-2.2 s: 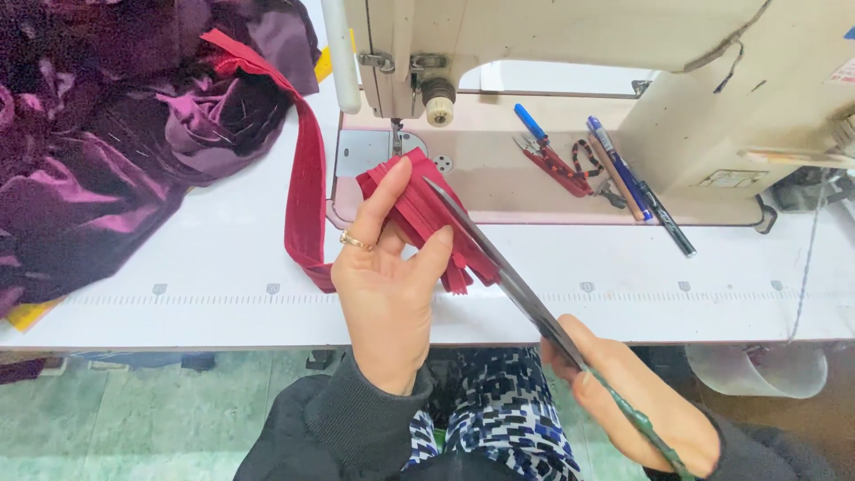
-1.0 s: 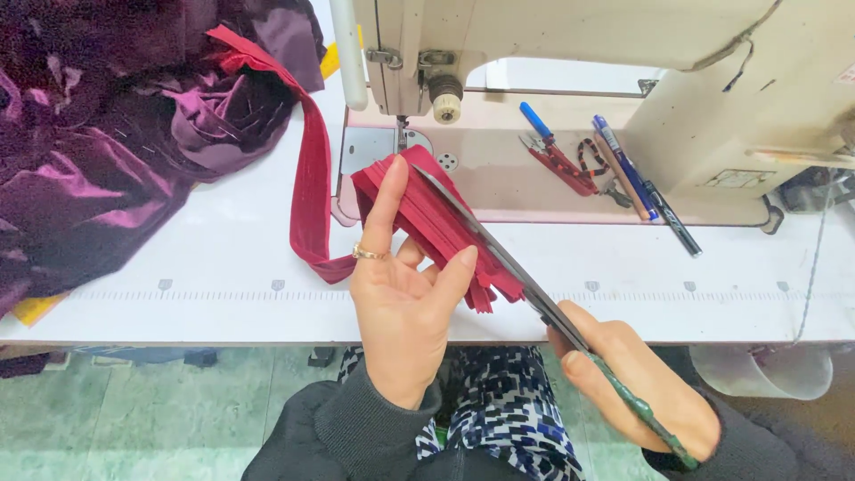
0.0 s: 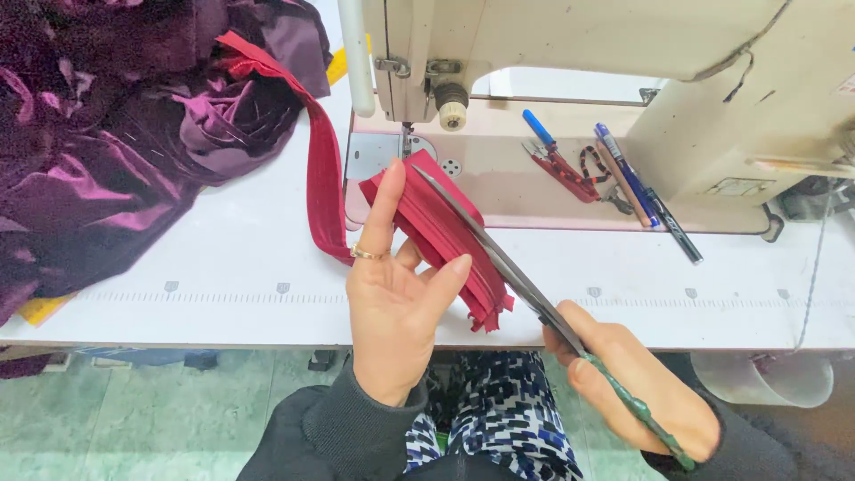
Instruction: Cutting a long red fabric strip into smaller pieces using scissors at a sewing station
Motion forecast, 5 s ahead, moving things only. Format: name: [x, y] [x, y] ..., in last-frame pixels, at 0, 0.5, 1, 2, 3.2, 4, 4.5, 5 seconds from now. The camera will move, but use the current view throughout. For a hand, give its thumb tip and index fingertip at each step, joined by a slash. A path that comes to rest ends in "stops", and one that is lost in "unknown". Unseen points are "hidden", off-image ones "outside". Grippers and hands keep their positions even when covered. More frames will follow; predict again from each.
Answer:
long red zipper fabric strip: [347, 254] [349, 255] [349, 254] [355, 253] [370, 209] [405, 187] [417, 195] [421, 200]
right hand: [569, 362]/[545, 357] [573, 359]/[562, 368] [567, 358]/[553, 361] [571, 356]/[565, 376] [572, 356]/[567, 366] [585, 370]/[560, 300] [568, 356]/[560, 367] [575, 355]/[565, 369]

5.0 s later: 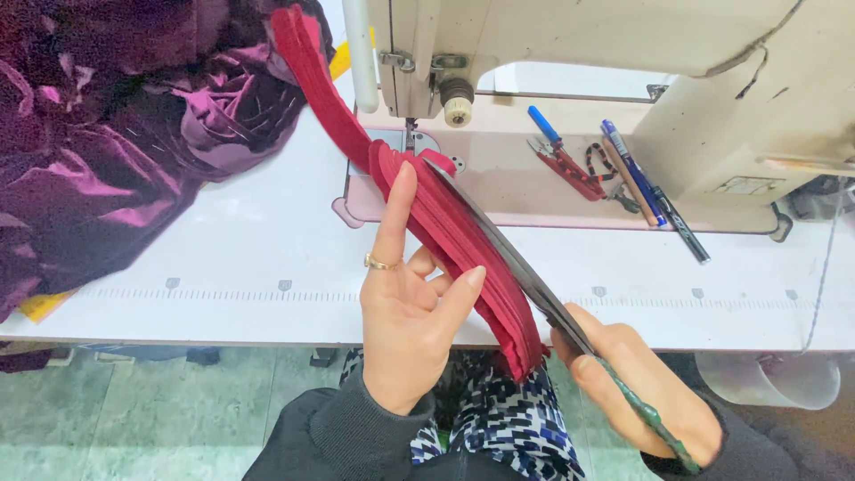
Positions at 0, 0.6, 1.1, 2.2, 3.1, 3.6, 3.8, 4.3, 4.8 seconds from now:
long red zipper fabric strip: [425, 198] [431, 208] [441, 214] [435, 228] [458, 239] [439, 259] [449, 265] [484, 280] [489, 287]
left hand: [481, 271]/[410, 175] [453, 241]/[399, 156] [473, 260]/[409, 174] [437, 221]/[401, 155] [487, 264]/[409, 171] [417, 205]/[403, 164] [437, 221]/[392, 137] [474, 256]/[410, 164] [478, 259]/[411, 166]
right hand: [580, 357]/[569, 371] [584, 364]/[543, 351] [574, 364]/[556, 360] [590, 365]/[551, 359] [562, 346]/[517, 330] [583, 355]/[557, 358] [586, 362]/[557, 359] [570, 350]/[539, 346] [573, 353]/[551, 357]

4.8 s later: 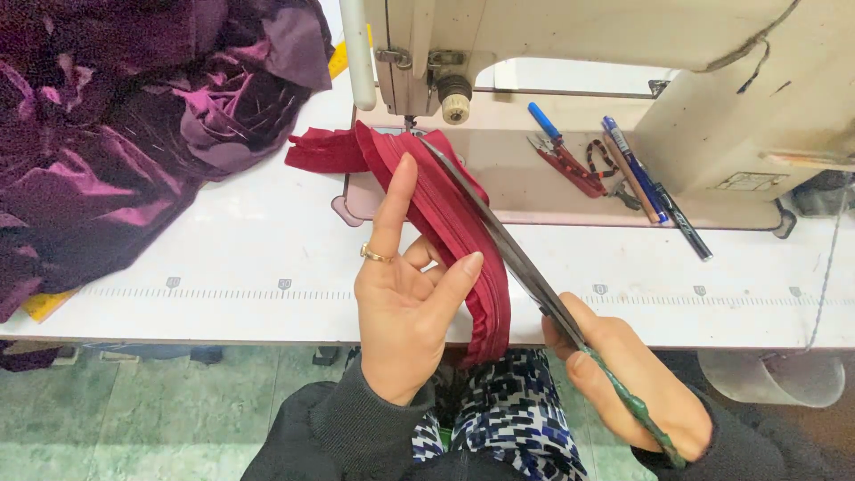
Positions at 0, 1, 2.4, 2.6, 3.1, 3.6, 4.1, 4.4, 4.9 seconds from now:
long red zipper fabric strip: [489, 287] [452, 295] [489, 298] [467, 305] [480, 302] [483, 302] [473, 302] [486, 301] [476, 304]
left hand: [477, 259]/[410, 166] [415, 203]/[401, 154] [479, 253]/[411, 156] [442, 219]/[410, 156] [469, 244]/[404, 148] [474, 252]/[412, 155] [466, 230]/[406, 142] [483, 250]/[408, 159] [452, 220]/[412, 141]
right hand: [574, 354]/[553, 358] [578, 351]/[561, 365] [574, 345]/[557, 357] [574, 343]/[559, 361] [582, 353]/[549, 349] [576, 345]/[553, 353] [584, 353]/[544, 342] [575, 350]/[545, 346] [580, 351]/[549, 351]

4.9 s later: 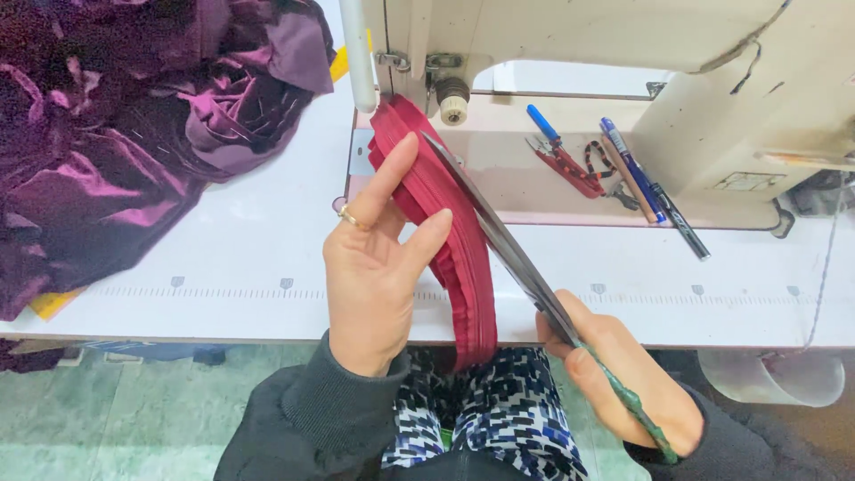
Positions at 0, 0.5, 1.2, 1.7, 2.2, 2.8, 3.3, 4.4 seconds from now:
long red zipper fabric strip: [474, 305] [478, 305] [479, 305] [498, 306] [499, 306] [456, 301] [484, 301] [495, 302]
left hand: [450, 222]/[411, 145] [451, 224]/[392, 143] [460, 236]/[397, 144] [492, 272]/[420, 166] [493, 273]/[423, 166] [433, 214]/[397, 134] [466, 254]/[414, 158] [477, 267]/[425, 173]

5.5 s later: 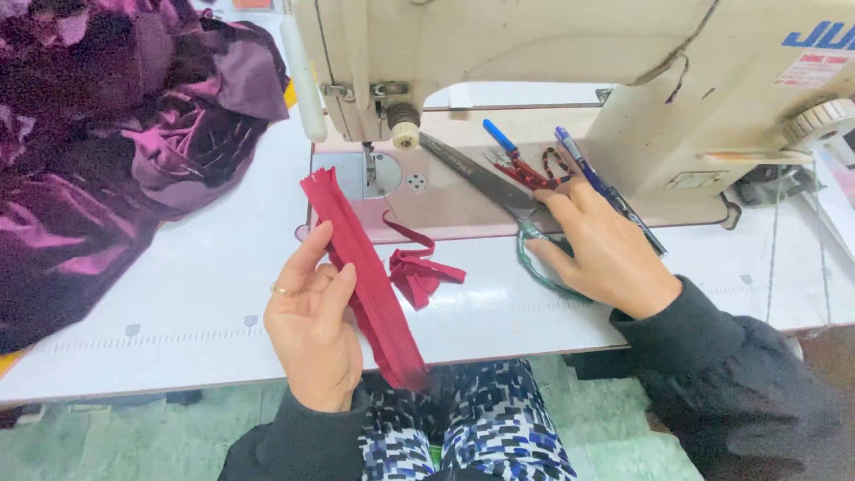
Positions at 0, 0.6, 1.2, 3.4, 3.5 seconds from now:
long red zipper fabric strip: [385, 321] [385, 327] [378, 316] [321, 332] [349, 345]
thin red fabric scrap: [417, 271] [476, 330] [750, 357] hidden hidden
left hand: [353, 271]/[326, 230] [356, 274]/[328, 230] [351, 268]/[327, 230] [308, 235]/[268, 152] [362, 315]/[352, 229]
right hand: [533, 245]/[539, 198] [492, 352]/[466, 341] [738, 361]/[748, 354] [639, 465]/[670, 460] [513, 319]/[464, 288]

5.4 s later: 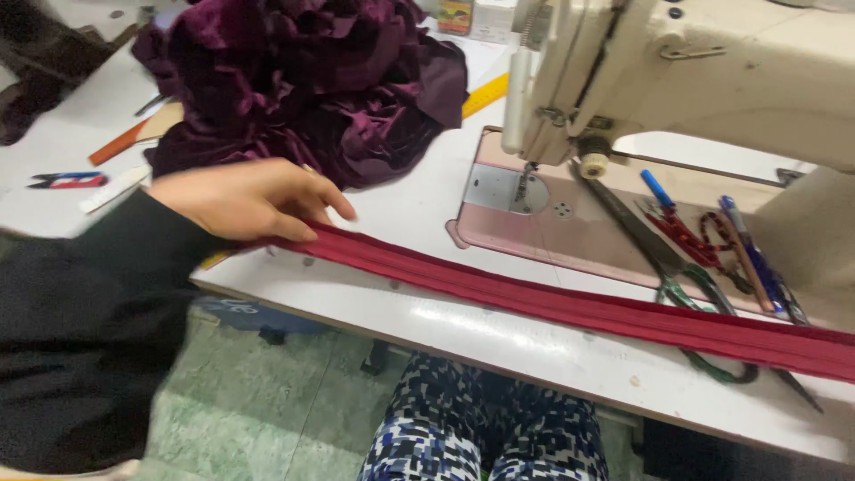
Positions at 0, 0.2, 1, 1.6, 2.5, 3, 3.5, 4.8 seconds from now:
large green-handled scissors: [671, 265] [671, 265] [671, 265] [671, 265] [665, 268] [710, 324] [739, 420] [645, 339]
long red zipper fabric strip: [561, 305] [425, 235] [434, 218] [431, 214] [428, 214] [431, 216] stops
left hand: [311, 230]/[348, 219] [220, 40]/[221, 66] [551, 297]/[569, 273] [539, 295]/[538, 259] [555, 312]/[569, 267] [570, 320]/[586, 270] [564, 307]/[562, 244] [600, 336]/[581, 264]

